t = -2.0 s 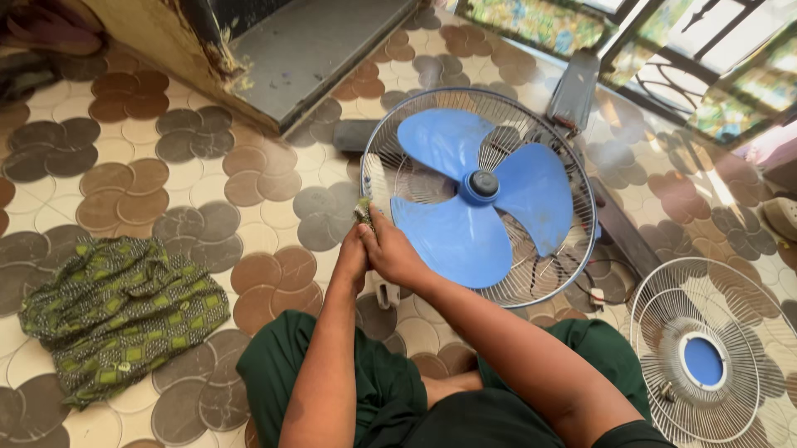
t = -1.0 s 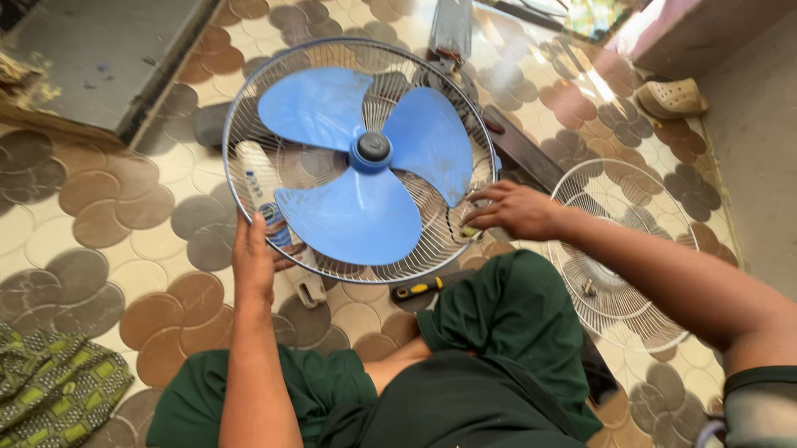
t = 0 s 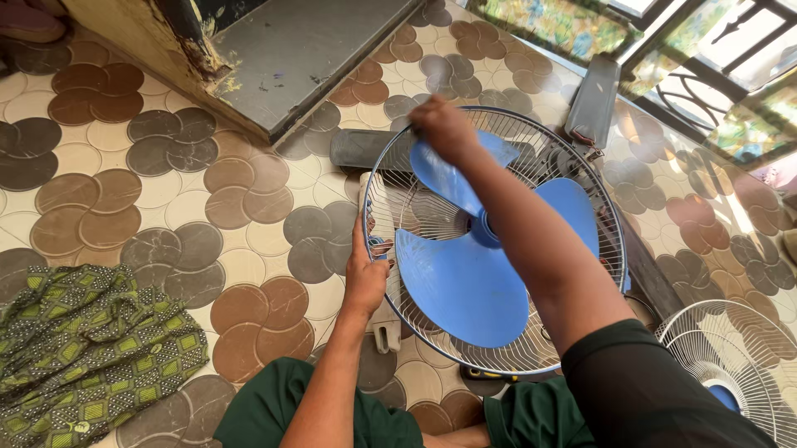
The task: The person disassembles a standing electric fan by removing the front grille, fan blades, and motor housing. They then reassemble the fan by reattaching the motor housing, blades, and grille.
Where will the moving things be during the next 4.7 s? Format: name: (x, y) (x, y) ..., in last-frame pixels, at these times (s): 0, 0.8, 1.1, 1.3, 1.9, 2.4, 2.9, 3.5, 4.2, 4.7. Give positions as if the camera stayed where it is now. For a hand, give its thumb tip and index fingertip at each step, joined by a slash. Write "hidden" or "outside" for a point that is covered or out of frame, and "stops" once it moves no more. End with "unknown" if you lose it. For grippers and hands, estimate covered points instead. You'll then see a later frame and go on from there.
fan head with blue blades and rear grille: (488, 234) (492, 235) (506, 255) (505, 250) (487, 232) (483, 209) (480, 192) (484, 193) (551, 247) (553, 248)
white fan column with blue control panel: (376, 249) (376, 249) (376, 249) (376, 249) (376, 249) (383, 286) (363, 261) (362, 275) (348, 316) (346, 293)
small green patterned rag: (417, 121) (620, 257) (656, 313) (659, 351) (562, 358) (594, 301) (597, 264) (595, 237) (483, 301) (507, 337)
left hand: (381, 265)/(362, 209) (377, 264)/(361, 219) (387, 277)/(375, 236) (394, 285)/(375, 252) (393, 295)/(364, 257) (398, 281)/(379, 239) (379, 328)/(387, 271) (406, 332)/(407, 287) (430, 321)/(409, 279) (360, 304)/(356, 274)
right hand: (422, 128)/(416, 128) (610, 248)/(613, 244) (660, 309)/(656, 304) (667, 351)/(663, 337) (552, 329)/(547, 338) (588, 251)/(573, 262) (549, 257)/(600, 222) (539, 240)/(581, 214) (484, 203)/(509, 217) (508, 297)/(538, 286)

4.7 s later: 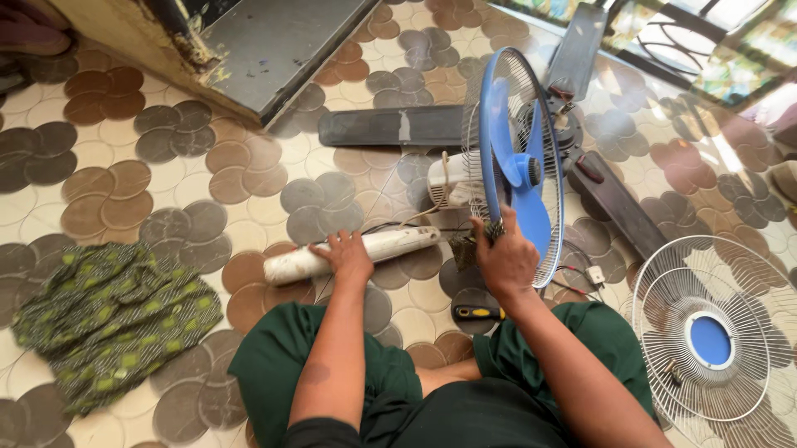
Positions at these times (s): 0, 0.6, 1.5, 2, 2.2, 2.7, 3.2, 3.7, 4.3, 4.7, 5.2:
fan head with blue blades and rear grille: (511, 171) (493, 184) (513, 190) (514, 195) (514, 195) (514, 195) (514, 195) (517, 195) (530, 208) stops
white fan column with blue control panel: (351, 254) (351, 260) (373, 256) (369, 264) (364, 265) (373, 269) (363, 276) (352, 276) (350, 255) (353, 262) (361, 290)
small green patterned rag: (471, 244) (494, 236) (494, 258) (450, 315) stops
left hand: (362, 259)/(356, 233) (369, 281)/(356, 240) (380, 273)/(367, 234) (368, 267)/(373, 244) (363, 268)/(371, 245) (362, 272)/(375, 241) (366, 275)/(379, 243) (374, 264)/(377, 236) (399, 242)/(403, 226) (397, 255)/(367, 259) (399, 284)/(390, 286)
right hand: (474, 216)/(500, 205) (479, 190)/(504, 176) (475, 241)/(499, 221) (419, 285)/(425, 264) (395, 272)/(396, 259) (379, 268)/(371, 265) (446, 303)/(453, 284) (493, 218)/(501, 161) (485, 213)/(480, 166) (491, 214)/(489, 166) (501, 229)/(498, 180)

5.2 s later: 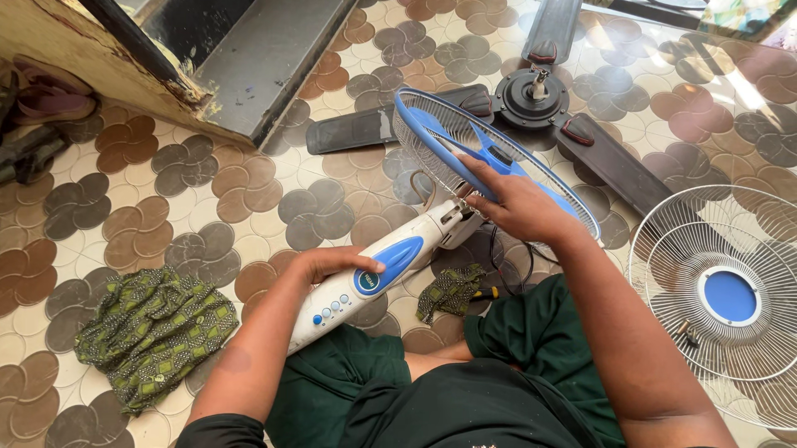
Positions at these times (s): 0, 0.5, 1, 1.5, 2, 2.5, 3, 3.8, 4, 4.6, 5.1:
fan head with blue blades and rear grille: (492, 168) (484, 165) (479, 167) (476, 168) (480, 163) (473, 141) (470, 155) (473, 153) (471, 153) (473, 152) (483, 152)
white fan column with blue control panel: (370, 275) (339, 278) (333, 267) (319, 261) (335, 255) (323, 231) (319, 250) (325, 232) (317, 232) (314, 228) (310, 227)
left hand: (384, 267)/(385, 270) (330, 287)/(345, 270) (335, 307)/(337, 242) (329, 294)/(329, 232) (358, 281)/(348, 223) (344, 256)/(333, 201) (341, 275)/(329, 219) (333, 255)/(326, 204) (327, 257)/(325, 205) (330, 248)/(337, 203) (336, 245)/(342, 192)
right hand: (467, 201)/(459, 151) (464, 198)/(457, 150) (467, 195)/(458, 146) (461, 194)/(453, 146) (445, 186)/(440, 149) (417, 155)/(413, 119) (408, 171)/(403, 136) (399, 165)/(396, 133) (390, 160)/(384, 134) (389, 159)/(386, 138) (398, 159)/(399, 135)

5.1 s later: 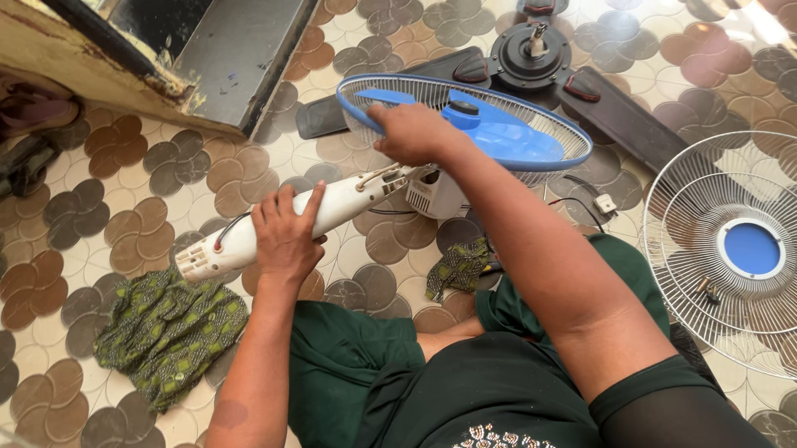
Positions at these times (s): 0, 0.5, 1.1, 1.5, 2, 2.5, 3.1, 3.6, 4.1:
fan head with blue blades and rear grille: (463, 128) (467, 131) (479, 138) (471, 141) stops
white fan column with blue control panel: (293, 224) (317, 233) (320, 237) (306, 238) (332, 239) (330, 237) (337, 236) (342, 233) (335, 234)
metal pivot bolt: (705, 286) (705, 286) (705, 286) (688, 266) (670, 246) (657, 230) (444, 201) (443, 193) (426, 187)
left hand: (323, 240)/(321, 185) (334, 239)/(328, 195) (345, 245)/(341, 196) (344, 245)/(344, 200) (340, 259)/(336, 218) (364, 247)/(355, 191) (369, 249)/(360, 192) (364, 245)/(364, 191) (379, 239)/(360, 188)
right hand: (375, 145)/(374, 119) (380, 148)/(378, 120) (394, 157)/(394, 110) (519, 247)/(517, 235) (670, 270)/(676, 260) (645, 236)/(649, 225) (444, 208)/(445, 205) (438, 199)/(439, 196) (430, 205)/(433, 201)

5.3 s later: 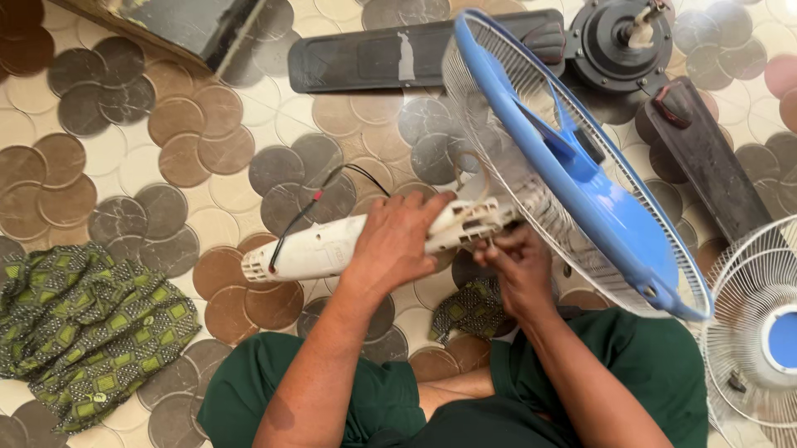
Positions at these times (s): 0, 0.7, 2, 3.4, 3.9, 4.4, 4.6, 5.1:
fan head with blue blades and rear grille: (570, 168) (570, 168) (574, 178) (577, 190) (573, 188) (580, 191) stops
white fan column with blue control panel: (374, 239) (374, 247) (370, 250) (369, 247) (380, 239) (381, 240) (382, 241) (402, 240)
metal pivot bolt: hidden (482, 244) (482, 221) (491, 235) (488, 234) (484, 245) (484, 238) (496, 249)
left hand: (431, 254)/(448, 192) (429, 260)/(446, 198) (410, 265)/(414, 208) (410, 262)/(421, 194) (422, 255)/(441, 188) (429, 250)/(447, 191) (427, 255)/(447, 194) (446, 252)/(470, 202)
right hand: (488, 247)/(502, 242) (486, 255)/(493, 251) (484, 236)/(488, 232) (483, 242)/(494, 202) (478, 242)/(487, 201) (484, 253)/(508, 238) (484, 247)/(500, 251) (496, 252)/(511, 255)

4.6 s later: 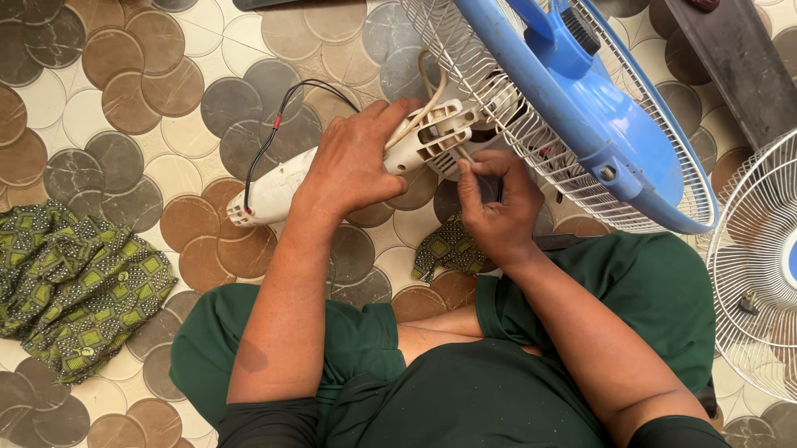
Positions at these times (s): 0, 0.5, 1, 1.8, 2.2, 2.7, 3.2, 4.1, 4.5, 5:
fan head with blue blades and rear grille: (567, 87) (567, 87) (567, 87) (567, 87) (567, 87) (573, 86) (581, 80) (596, 62) stops
white fan column with blue control panel: (346, 165) (371, 162) (377, 175) (373, 172) (369, 173) (355, 179) (340, 194) (331, 203) (329, 198) (334, 191)
metal pivot bolt: (463, 154) (478, 166) (492, 177) (491, 177) (489, 167) (508, 159) (524, 145) (487, 171) hidden hidden
left hand: (399, 179)/(417, 103) (423, 173)/(445, 111) (428, 186)/(448, 118) (424, 185)/(442, 115) (419, 184)/(436, 117) (415, 182)/(427, 117) (411, 185)/(422, 125) (431, 165)/(439, 127) (435, 179)/(437, 111) (434, 155)/(452, 93)
right hand: (463, 164)/(481, 168) (480, 169)/(496, 171) (486, 186)/(505, 182) (486, 180)/(507, 168) (481, 176)/(502, 160) (505, 166)/(512, 130) (516, 155)/(520, 154) (483, 185)/(506, 179) (483, 164)/(504, 157) (487, 137)/(494, 130)

